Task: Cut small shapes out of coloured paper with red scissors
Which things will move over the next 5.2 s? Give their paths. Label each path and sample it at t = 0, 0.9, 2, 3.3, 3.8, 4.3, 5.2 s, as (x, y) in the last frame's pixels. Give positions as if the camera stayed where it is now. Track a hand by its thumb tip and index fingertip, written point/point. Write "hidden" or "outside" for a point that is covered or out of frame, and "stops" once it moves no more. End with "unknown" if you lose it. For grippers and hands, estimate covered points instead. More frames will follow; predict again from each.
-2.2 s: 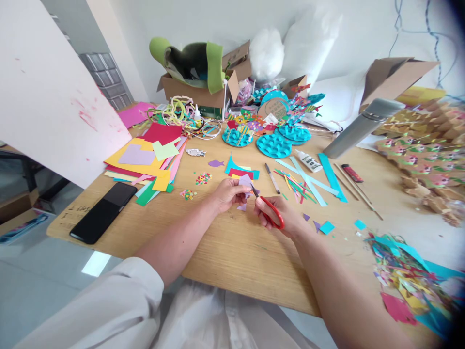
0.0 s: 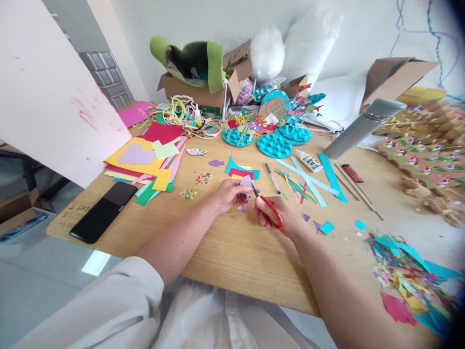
small purple paper piece: (246, 183) (247, 184) (250, 189) (254, 194) stops
left hand: (253, 189)/(254, 192) (253, 190)/(253, 193) (250, 187)/(245, 183) (255, 189)/(251, 191) stops
right hand: (250, 201)/(254, 216) (250, 201)/(254, 216) (257, 195)/(257, 215) stops

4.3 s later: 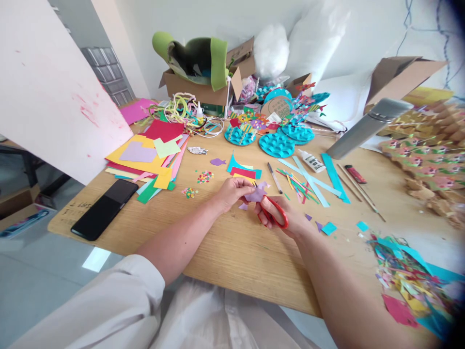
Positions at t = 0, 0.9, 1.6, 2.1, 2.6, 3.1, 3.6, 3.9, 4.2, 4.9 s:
small purple paper piece: (256, 194) (256, 194) (256, 194) (256, 194) (257, 193) (255, 190) (250, 186) (251, 187) (250, 186) (248, 183)

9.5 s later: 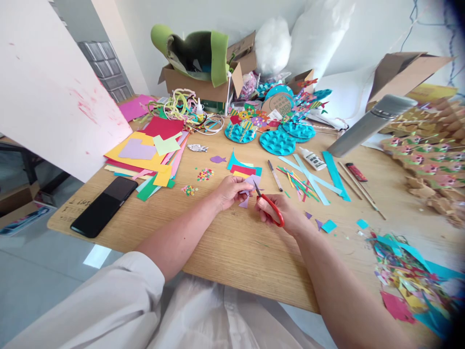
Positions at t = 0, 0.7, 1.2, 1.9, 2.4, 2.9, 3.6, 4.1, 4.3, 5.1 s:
right hand: (251, 204)/(261, 213) (250, 204)/(263, 215) (250, 204)/(263, 216) (255, 198)/(264, 213) (254, 199)/(264, 215) (260, 194)/(259, 212) (255, 197)/(260, 213) (252, 200)/(262, 213) stops

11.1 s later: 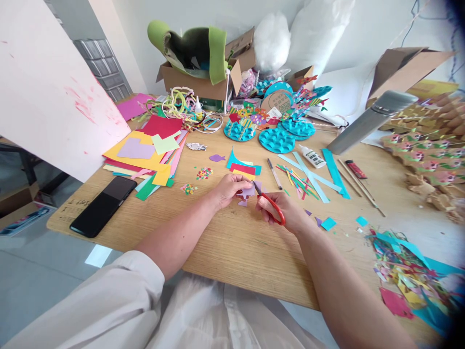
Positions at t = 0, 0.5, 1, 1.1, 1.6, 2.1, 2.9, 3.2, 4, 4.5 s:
red scissors: (269, 205) (269, 205) (270, 204) (270, 204) (270, 200) (279, 195) (285, 189) (287, 188) (275, 200) (279, 195)
small purple paper piece: (250, 190) (250, 190) (250, 190) (250, 190) (250, 185) (248, 178) (252, 182) (249, 177) (251, 176) (241, 170)
left hand: (254, 186)/(251, 185) (254, 186)/(250, 186) (254, 186)/(250, 186) (254, 186)/(251, 186) (255, 185)/(250, 183) (255, 182)/(249, 182) (258, 186)/(254, 186) (255, 183)/(251, 184) (254, 184)/(256, 181) (243, 175)/(242, 174)
right hand: (251, 202)/(264, 213) (253, 200)/(260, 213) (252, 200)/(261, 213) (252, 201)/(261, 213) (254, 198)/(264, 209) (273, 177)/(266, 197) (288, 173)/(272, 186) (312, 172)/(271, 184) (275, 180)/(263, 207) (259, 195)/(262, 193)

